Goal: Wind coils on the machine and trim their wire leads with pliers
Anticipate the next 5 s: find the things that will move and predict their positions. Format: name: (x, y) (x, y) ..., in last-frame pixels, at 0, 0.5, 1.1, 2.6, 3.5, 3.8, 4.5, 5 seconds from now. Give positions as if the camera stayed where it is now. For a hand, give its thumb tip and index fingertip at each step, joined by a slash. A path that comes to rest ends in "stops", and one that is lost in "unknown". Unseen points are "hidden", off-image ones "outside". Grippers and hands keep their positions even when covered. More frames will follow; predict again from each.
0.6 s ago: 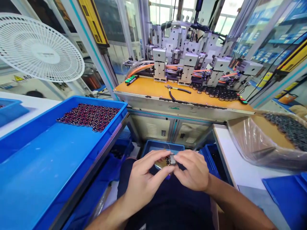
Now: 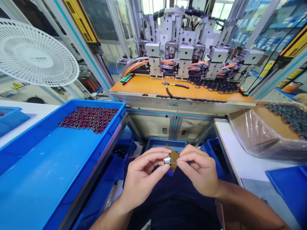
copper-wound stator: (167, 160) (166, 161) (143, 155) (156, 157) (152, 155) (154, 156) (155, 159) (154, 159)
black and green cutting pliers: (171, 88) (171, 88) (171, 88) (172, 171) (177, 164) (177, 170) (173, 171) (174, 172)
left hand: (167, 166)/(170, 157) (164, 168)/(170, 161) (143, 162)/(145, 156) (154, 163)/(158, 158) (153, 161)/(143, 156) (153, 164)/(140, 156) (152, 168)/(144, 157) (152, 168)/(144, 157)
right hand: (182, 160)/(181, 165) (175, 166)/(175, 166) (164, 91)/(171, 82) (178, 184)/(168, 161) (177, 179)/(173, 171) (188, 193)/(177, 162) (183, 193)/(170, 162) (180, 192)/(166, 179)

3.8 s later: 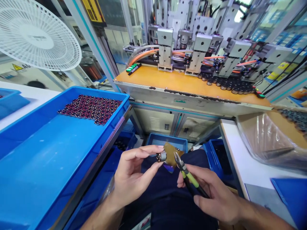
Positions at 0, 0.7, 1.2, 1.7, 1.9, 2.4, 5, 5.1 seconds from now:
copper-wound stator: (162, 157) (162, 161) (162, 160) (155, 159) (150, 155) (148, 152) hidden hidden
black and green cutting pliers: (187, 175) (182, 177) (183, 176) (180, 163) (179, 160) (177, 159) (282, 86) (282, 86)
left hand: (159, 165)/(148, 157) (158, 170)/(152, 158) (158, 169)/(152, 158) (153, 165)/(149, 145) (147, 158)/(148, 145) (145, 151)/(145, 142) (286, 97)/(277, 89) (297, 113)/(294, 106)
right hand: (196, 199)/(189, 167) (191, 199)/(182, 167) (187, 197)/(173, 182) (180, 178)/(179, 173) (181, 175)/(180, 171) (180, 174)/(177, 167) outside outside

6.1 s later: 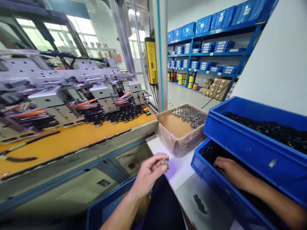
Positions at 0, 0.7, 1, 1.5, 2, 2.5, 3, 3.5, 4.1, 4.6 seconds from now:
silver stator core: (166, 163) (167, 193) (177, 196) (175, 196) (175, 196) (174, 196) (173, 197) (173, 198) (173, 201) (174, 200)
black plastic end cap: hidden (181, 196) (182, 196) (180, 198) (178, 198) (178, 197) (177, 197) (177, 199) (177, 204) (178, 202)
left hand: (168, 166)/(169, 157) (174, 206)/(171, 185) (183, 208)/(181, 188) (180, 207)/(178, 188) (181, 209)/(178, 187) (180, 209)/(178, 187) (179, 209)/(178, 188) (179, 210)/(177, 188) (180, 214)/(179, 192) (182, 214)/(180, 192)
right hand: (218, 167)/(216, 173) (183, 206)/(180, 204) (184, 202)/(182, 204) (183, 201)/(179, 193) (182, 203)/(177, 194) (181, 203)/(176, 193) (181, 203)/(176, 193) (180, 204)/(176, 194) (180, 209)/(177, 198) (179, 212)/(176, 198)

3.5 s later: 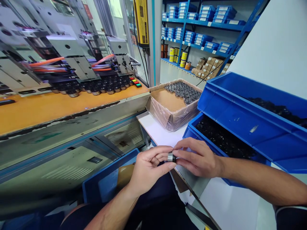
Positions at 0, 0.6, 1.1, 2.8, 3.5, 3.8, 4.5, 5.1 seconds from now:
silver stator core: (170, 157) (171, 160) (171, 159) hidden (133, 148) (138, 159) (169, 162) (167, 162)
black plastic end cap: (174, 158) (174, 161) (175, 160) hidden (129, 148) (135, 159) (165, 161) hidden
left hand: (176, 166)/(175, 149) (177, 169)/(177, 152) (179, 168)/(177, 153) (83, 96)/(79, 99) (140, 153)/(139, 142) (146, 166)/(143, 151) (175, 171)/(173, 155) (174, 171)/(171, 153)
right hand: (178, 161)/(174, 154) (178, 165)/(175, 157) (177, 167)/(174, 157) unknown

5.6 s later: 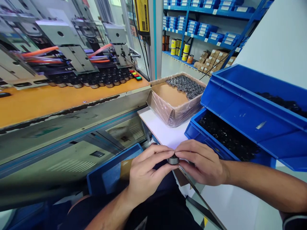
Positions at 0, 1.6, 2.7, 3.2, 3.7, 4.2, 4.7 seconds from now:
silver stator core: hidden hidden hidden hidden (175, 85) (145, 144) (163, 154)
left hand: (177, 165)/(177, 155) (174, 168)/(177, 149) (99, 82)/(97, 76) (175, 89)/(174, 85) (180, 87)/(178, 85) (152, 152)/(150, 137) (171, 164)/(168, 148)

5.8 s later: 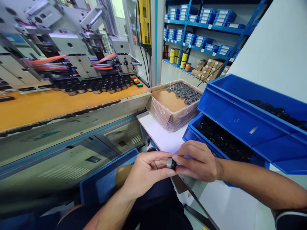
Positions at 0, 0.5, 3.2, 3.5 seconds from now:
silver stator core: (169, 164) (171, 163) (150, 155) (147, 157)
black plastic end cap: (174, 165) (176, 164) (147, 156) (144, 158)
left hand: (177, 176)/(176, 156) (180, 173)/(177, 157) (158, 162)/(157, 150) (155, 164)/(154, 152)
right hand: (175, 169)/(174, 160) (177, 170)/(173, 161) (244, 112)/(254, 112) (251, 116)/(251, 126)

